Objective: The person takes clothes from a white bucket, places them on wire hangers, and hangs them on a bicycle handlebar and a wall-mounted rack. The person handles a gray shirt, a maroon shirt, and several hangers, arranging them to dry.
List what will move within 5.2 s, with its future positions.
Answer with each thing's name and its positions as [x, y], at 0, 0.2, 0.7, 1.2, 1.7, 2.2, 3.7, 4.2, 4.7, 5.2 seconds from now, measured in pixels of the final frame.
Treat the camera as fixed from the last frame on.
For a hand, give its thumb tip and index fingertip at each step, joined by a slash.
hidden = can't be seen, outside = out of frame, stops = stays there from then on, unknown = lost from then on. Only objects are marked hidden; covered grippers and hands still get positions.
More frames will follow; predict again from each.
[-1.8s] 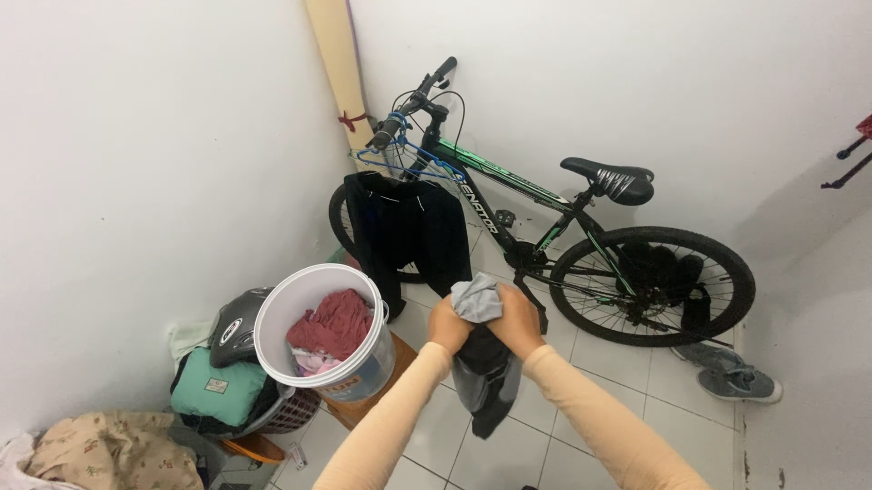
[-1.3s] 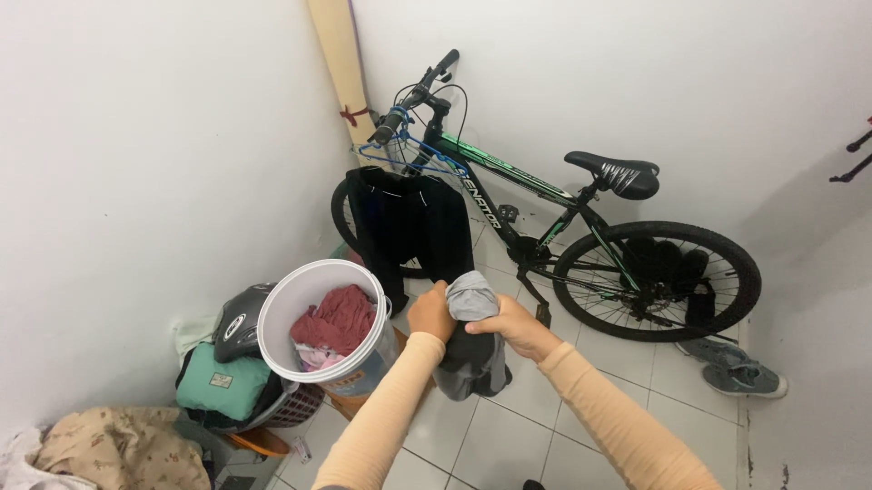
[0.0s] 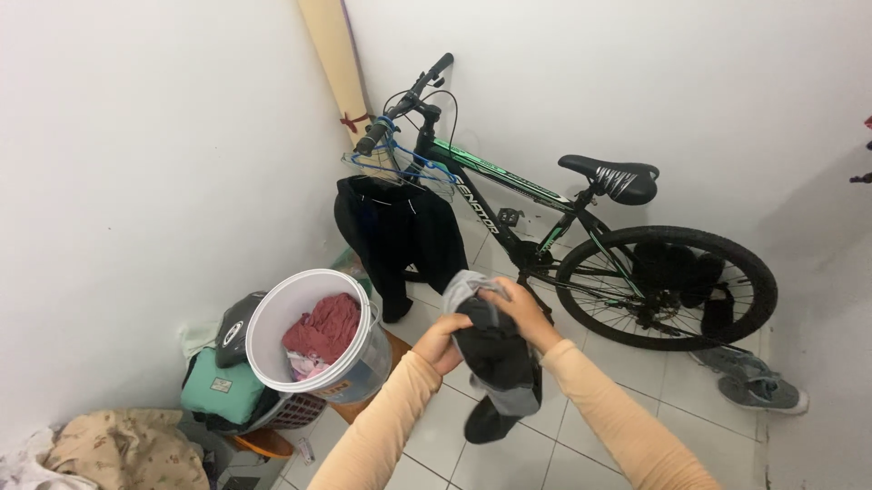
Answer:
gray shirt with black sleeves: [493, 351] [497, 345] [488, 326] [435, 297] [379, 263] [335, 285] [357, 289] [351, 303] [335, 226] [335, 226]
left hand: [473, 323]/[481, 313] [474, 318]/[480, 304] [482, 305]/[474, 299] [433, 280]/[415, 293] [370, 235]/[389, 229] [299, 286]/[310, 296] [370, 281]/[344, 262] [374, 283]/[348, 274] [379, 165]/[367, 137] [379, 161]/[378, 131]
right hand: [474, 290]/[481, 282] [510, 274]/[509, 267] [500, 282]/[502, 288] [544, 171]/[538, 171] [423, 286]/[421, 239] [365, 274]/[368, 267] [378, 227]/[371, 230] [405, 165]/[403, 161] [406, 173]/[406, 171] [407, 163]/[408, 162]

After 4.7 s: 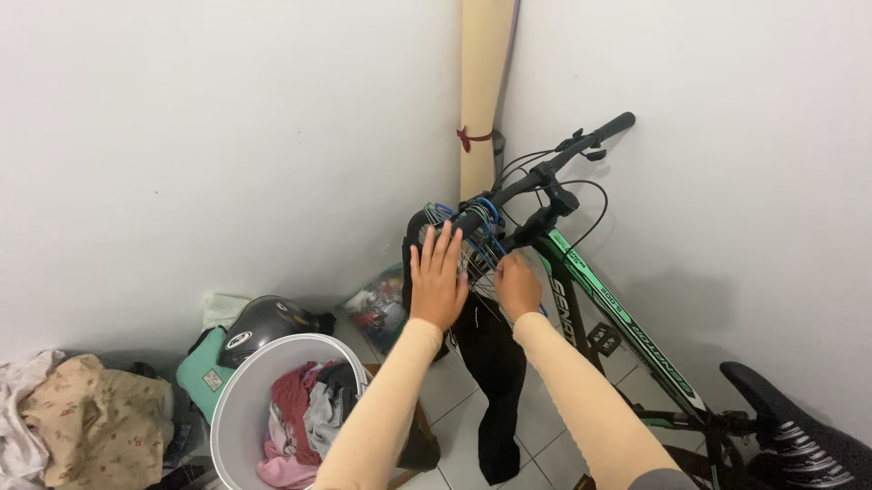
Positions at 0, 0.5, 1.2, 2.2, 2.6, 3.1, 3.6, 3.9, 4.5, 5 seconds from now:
gray shirt with black sleeves: [338, 406] [338, 406] [338, 406] [347, 415] [350, 419] [350, 435] outside outside outside outside
thin metal wire hanger: hidden hidden [503, 293] [408, 403] [406, 417] [394, 431] [400, 430] [497, 482] outside outside
left hand: [461, 274]/[461, 230] [467, 251]/[485, 213] [452, 266]/[469, 230] [341, 382]/[351, 371] [360, 406]/[359, 381] [347, 378]/[342, 374] [332, 412]/[323, 416] [327, 454]/[325, 452] outside [420, 418]/[418, 410]
right hand: [499, 274]/[500, 271] [505, 269]/[508, 268] [548, 304]/[562, 334] [436, 407]/[423, 389] [437, 434]/[422, 418] [434, 449]/[413, 430] [459, 444]/[456, 442] outside outside outside

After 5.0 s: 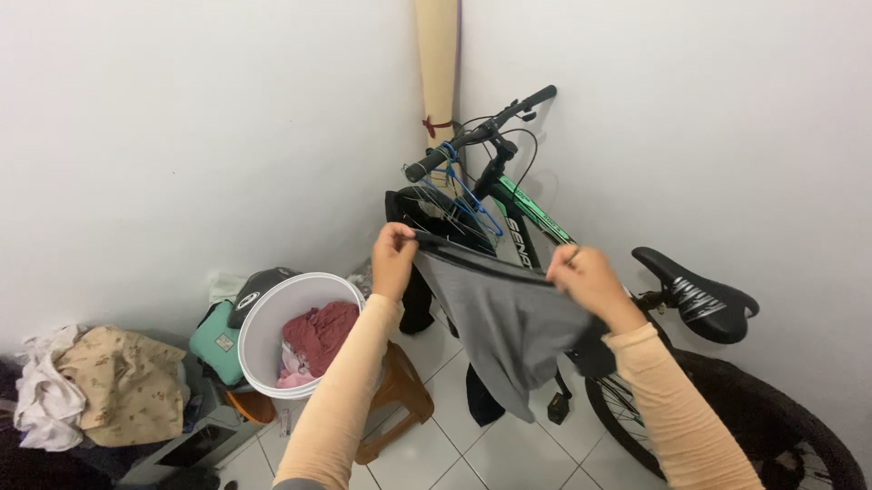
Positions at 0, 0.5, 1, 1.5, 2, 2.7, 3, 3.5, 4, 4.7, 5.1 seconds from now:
gray shirt with black sleeves: [501, 316] [490, 327] [461, 323] [442, 299] [429, 316] [418, 346] [418, 326] [424, 264] [435, 250] [441, 260] [447, 271]
thin metal wire hanger: [545, 279] [511, 282] [489, 247] [450, 215] [426, 249] [410, 266] [411, 241] [419, 204] [423, 197] [435, 208] [428, 210]
left hand: [412, 243]/[410, 234] [444, 273]/[444, 268] [382, 236]/[410, 241] [346, 218]/[378, 227] [347, 230]/[361, 229] [349, 250]/[357, 245] [367, 252]/[377, 247] [396, 226]/[403, 219] [414, 191]/[415, 165] [416, 196]/[420, 160] [418, 193]/[422, 154]
right hand: [555, 273]/[550, 278] [513, 275]/[506, 287] [527, 237]/[514, 234] [510, 208]/[492, 205] [464, 239]/[454, 238] [441, 273]/[429, 269] [438, 237]/[429, 236] [434, 193]/[427, 196] [426, 198]/[423, 199] [463, 247]/[458, 233] [476, 291]/[476, 292]

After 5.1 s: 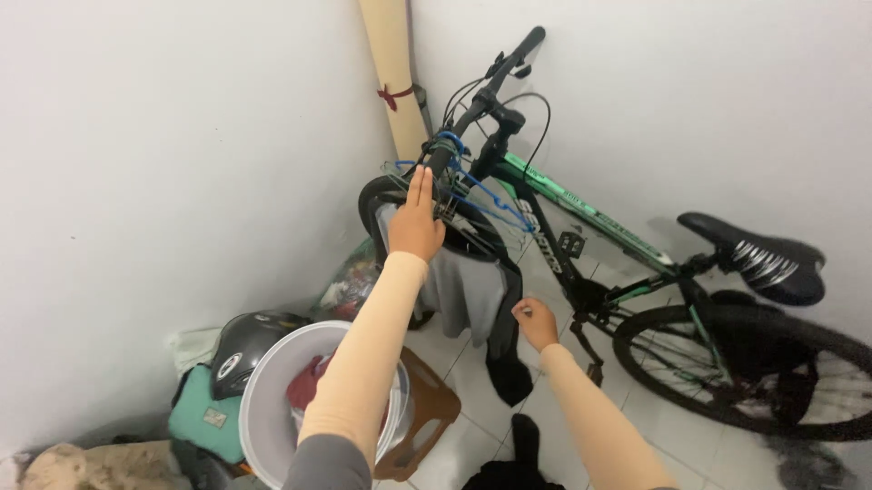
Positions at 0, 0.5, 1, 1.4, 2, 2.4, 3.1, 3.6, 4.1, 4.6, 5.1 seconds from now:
gray shirt with black sleeves: [466, 286] [460, 283] [461, 302] [454, 294] [445, 277] [451, 277] [456, 276] [455, 271] [455, 271] [450, 277] [456, 289]
left hand: [433, 221]/[429, 168] [453, 287]/[443, 235] [491, 394]/[477, 390] [483, 340]/[493, 351] [509, 343]/[506, 326] [505, 374]/[491, 343] [486, 344]/[480, 348] [449, 327]/[446, 331] [470, 334]/[474, 338] [474, 362]/[473, 355] [586, 489]/[578, 432]
right hand: [515, 309]/[514, 311] [497, 324]/[500, 314] [480, 341]/[487, 332] [489, 368]/[489, 364] [537, 332]/[530, 310] [517, 336]/[524, 332] [506, 347]/[510, 352] [512, 366]/[522, 374] [508, 350]/[505, 347] [544, 360]/[538, 358] [591, 407]/[582, 387]

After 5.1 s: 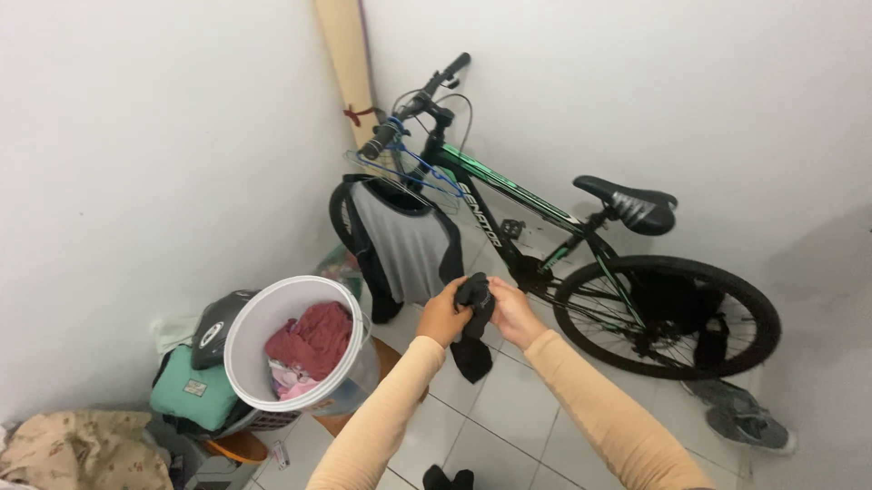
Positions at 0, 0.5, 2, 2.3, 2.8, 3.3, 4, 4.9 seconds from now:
gray shirt with black sleeves: [406, 248] [412, 250] [414, 232] stops
maroon shirt: [311, 339] [311, 339] [311, 339] [311, 339] [311, 339] [323, 310] [326, 298] [343, 258]
left hand: [468, 310]/[465, 280] [500, 329]/[487, 333] [392, 327]/[376, 303] [329, 332]/[306, 310] [295, 337]/[283, 313] [296, 328]/[291, 313] [309, 334]/[299, 311] [266, 299]/[265, 292]
right hand: [487, 286]/[484, 279] [492, 346]/[494, 305] [500, 307]/[485, 289] [439, 291]/[425, 271] [350, 306]/[339, 298] [354, 352]/[349, 322] [328, 266]/[331, 268] [366, 191]/[366, 195]

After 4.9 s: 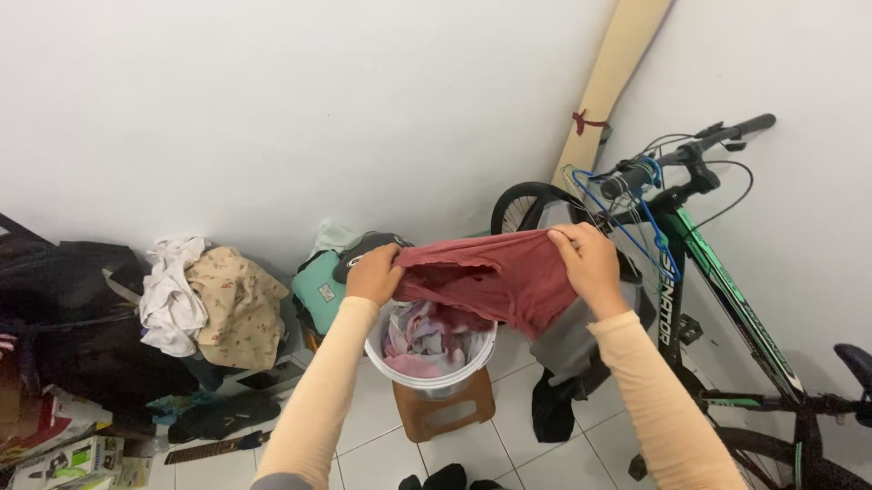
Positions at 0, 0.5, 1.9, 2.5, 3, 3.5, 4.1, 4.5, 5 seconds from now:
maroon shirt: [488, 279] [531, 300] [489, 386] [462, 348] [476, 427] [396, 424] [376, 414] [411, 414] [314, 468]
left hand: [398, 269]/[400, 261] [431, 298]/[423, 284] [459, 304]/[466, 282] [391, 318]/[381, 295] [282, 287]/[281, 296] [311, 299]/[344, 306] [321, 323]/[321, 287] [292, 321]/[303, 314] [338, 397]/[365, 394]
right hand: [553, 231]/[549, 233] [631, 215]/[610, 216] [462, 326]/[465, 287] [617, 292]/[618, 285] outside/[865, 486] [629, 477]/[585, 442] [551, 424]/[554, 411] [649, 411]/[649, 410] [437, 450]/[499, 373]

